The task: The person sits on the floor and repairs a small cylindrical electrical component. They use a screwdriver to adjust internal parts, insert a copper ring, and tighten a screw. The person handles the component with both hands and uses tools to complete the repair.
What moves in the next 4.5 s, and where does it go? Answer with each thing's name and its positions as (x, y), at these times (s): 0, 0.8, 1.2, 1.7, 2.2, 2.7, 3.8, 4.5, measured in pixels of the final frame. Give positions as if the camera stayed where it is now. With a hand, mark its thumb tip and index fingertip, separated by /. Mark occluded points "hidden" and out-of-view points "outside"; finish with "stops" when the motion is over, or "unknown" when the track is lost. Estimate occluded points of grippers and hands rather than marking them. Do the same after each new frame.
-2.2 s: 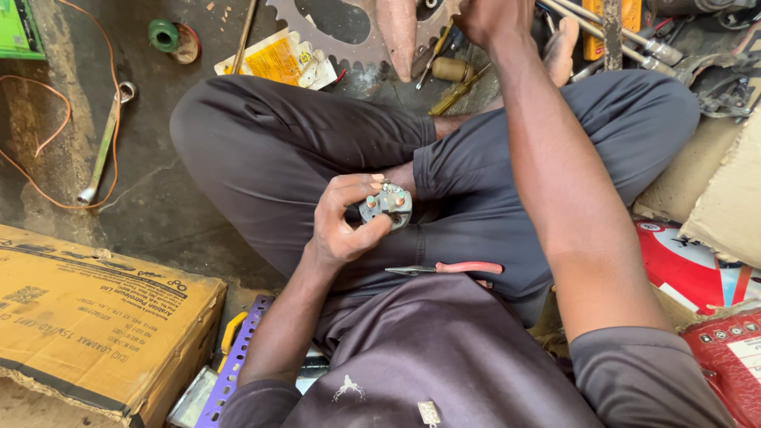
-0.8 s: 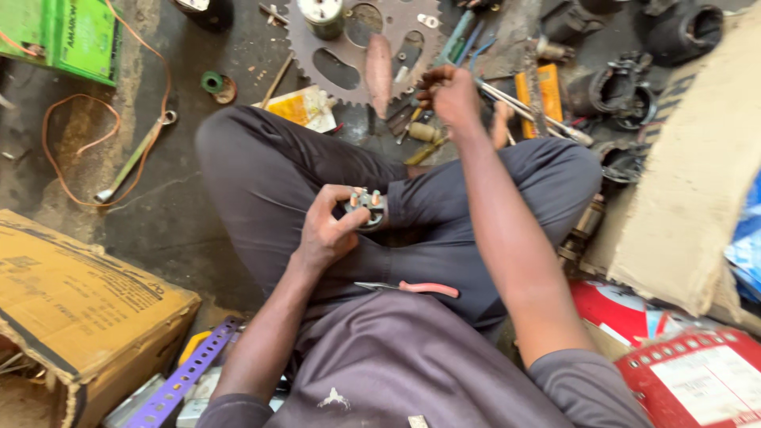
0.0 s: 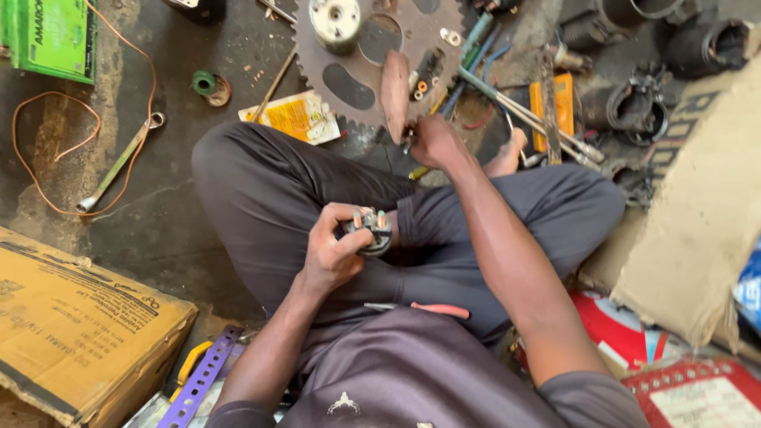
black cylindrical solenoid cap: (371, 232) (383, 221) (384, 217) (382, 216) (386, 218) (393, 214) (413, 221) (408, 246)
silver metal terminal tab: (451, 37) (451, 37) (455, 54) (515, 54) (506, 57) (492, 66) hidden (442, 228)
copper terminal bolt: (382, 220) (396, 217) (396, 213) (395, 213) (400, 215) (402, 193) hidden (433, 250)
left hand: (359, 246)/(368, 233) (384, 235)/(388, 230) (385, 227)/(384, 217) (381, 221)/(386, 232) (385, 223)/(390, 234) (388, 224)/(393, 208) (396, 226)/(409, 196) (409, 255)/(404, 245)
right hand: (414, 141)/(413, 137) (465, 49)/(469, 33) (463, 57)/(466, 45) (519, 61)/(524, 51) (503, 62)/(509, 44) (476, 73)/(491, 48) (426, 188)/(425, 177) (439, 221)/(434, 201)

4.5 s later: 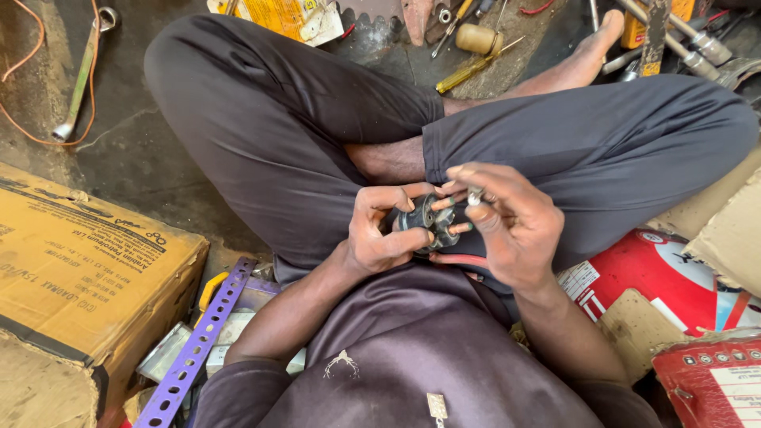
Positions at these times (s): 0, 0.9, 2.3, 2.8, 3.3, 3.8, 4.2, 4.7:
silver metal terminal tab: (474, 196) (436, 204) (438, 212) (435, 215) (439, 219) (443, 214) (444, 218) (447, 220)
left hand: (428, 229)/(421, 226) (425, 232)/(416, 228) (441, 233)/(425, 242) (444, 232)/(425, 242) (442, 232)/(427, 243) (449, 230)/(434, 239) (452, 234)/(434, 241) (454, 236)/(435, 242)
right hand: (470, 206)/(465, 170) (431, 216)/(433, 180) (443, 223)/(441, 189) (441, 226)/(440, 193) (439, 230)/(462, 180) (444, 220)/(447, 198) (446, 228)/(445, 203) (449, 237)/(448, 213)

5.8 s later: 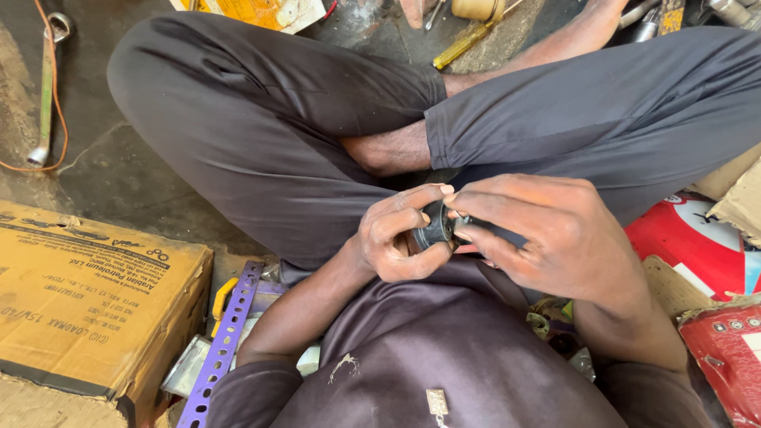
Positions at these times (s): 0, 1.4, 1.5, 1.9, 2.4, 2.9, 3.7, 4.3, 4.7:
black cylindrical solenoid cap: (435, 226) (437, 235) (435, 237) (434, 242) (429, 244) (430, 246) (428, 246) (430, 227) (434, 208)
silver metal terminal tab: (459, 218) (456, 230) (456, 231) (454, 236) (452, 242) (450, 249) (435, 254) hidden hidden
left hand: (463, 226)/(447, 243) (461, 231)/(449, 249) (460, 230)/(448, 249) (460, 234)/(444, 255) (446, 230)/(428, 266) (450, 243)/(434, 264) (458, 244)/(429, 265) (454, 234)/(445, 243) (438, 206)/(434, 201)
right hand: (461, 235)/(458, 197) (463, 239)/(450, 212) (463, 245)/(450, 222) (464, 252)/(451, 236) (454, 268)/(438, 248) (455, 255)/(446, 221) (447, 271)/(446, 240) (462, 235)/(452, 219) (460, 211)/(450, 188)

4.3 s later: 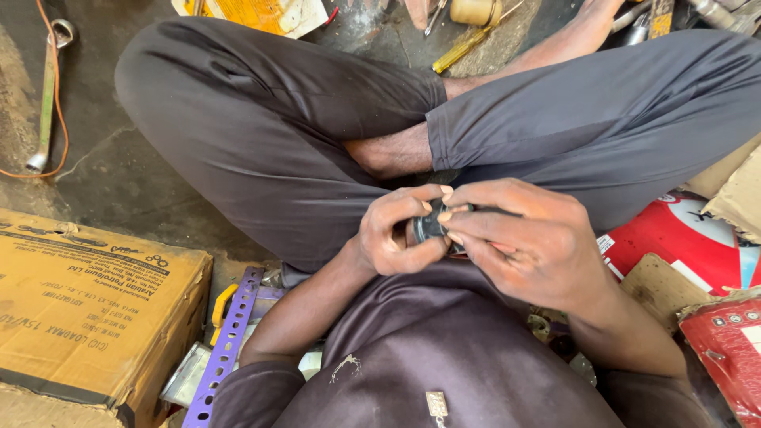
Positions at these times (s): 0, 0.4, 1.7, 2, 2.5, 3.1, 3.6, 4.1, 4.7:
black cylindrical solenoid cap: (432, 222) (435, 204) (419, 213) (404, 210) (406, 208) (402, 218) (398, 220) stops
left hand: (455, 231)/(446, 239) (439, 203)/(435, 197) (424, 202)/(405, 195) (411, 199)/(389, 199) (411, 200)/(393, 199) (412, 213)/(385, 217) (414, 208)/(385, 208) (403, 205)/(394, 213) (409, 206)/(381, 206)
right hand: (463, 229)/(453, 213) (461, 206)/(451, 183) (523, 85)/(520, 64) outside outside outside outside outside outside

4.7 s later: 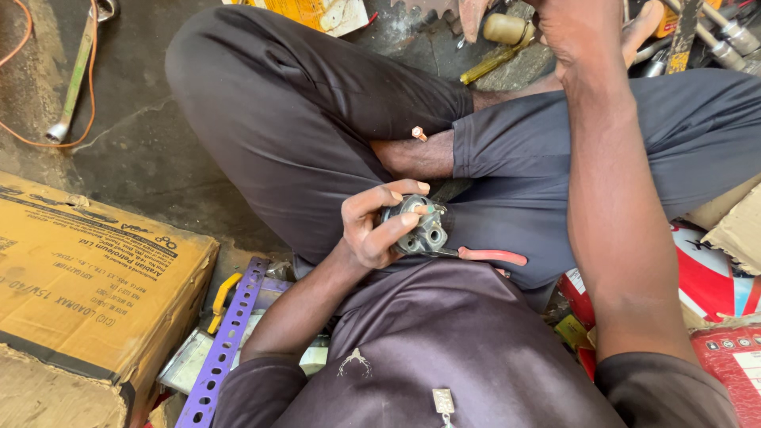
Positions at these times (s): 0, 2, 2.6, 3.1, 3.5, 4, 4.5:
black cylindrical solenoid cap: (419, 227) (419, 231) (431, 232) stops
left hand: (431, 218)/(409, 213) (421, 225)/(407, 211) (440, 225)/(424, 231) (439, 225)/(425, 225) (443, 227)/(428, 229) stops

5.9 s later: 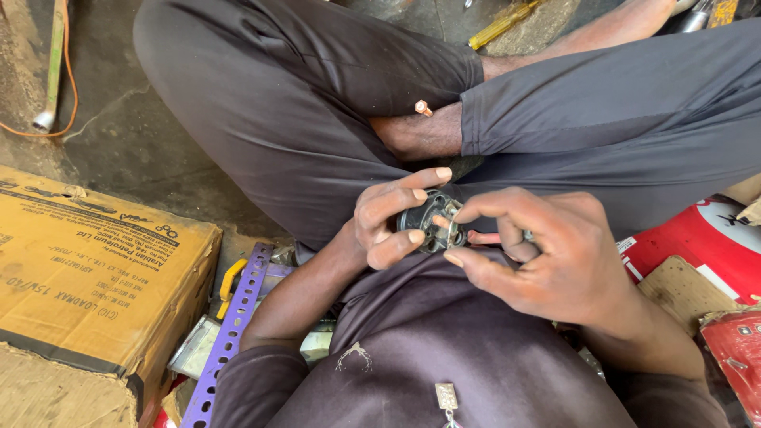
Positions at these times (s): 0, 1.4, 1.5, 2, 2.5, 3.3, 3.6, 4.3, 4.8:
copper washer: hidden (506, 149) (503, 152) (488, 168) (471, 186) (437, 217) (435, 221) (435, 217) (436, 205)
silver washer: (528, 235) (521, 148) (518, 155) (514, 169) (509, 184) hidden hidden hidden hidden
left hand: (447, 217)/(412, 229) (437, 213)/(423, 225) (438, 212)/(422, 224) (434, 215)/(420, 227) (435, 214)/(421, 223) (430, 217)/(418, 209) (432, 218)/(418, 218) (430, 219)/(415, 221) (429, 210)/(415, 212)
right hand: (456, 249)/(465, 209) (529, 148)/(502, 130) (525, 151)/(499, 130) (492, 191)/(465, 186) (474, 195)/(466, 173) (442, 241)/(436, 203) (448, 242)/(432, 202) (452, 230)/(441, 191) (514, 198)/(478, 193)

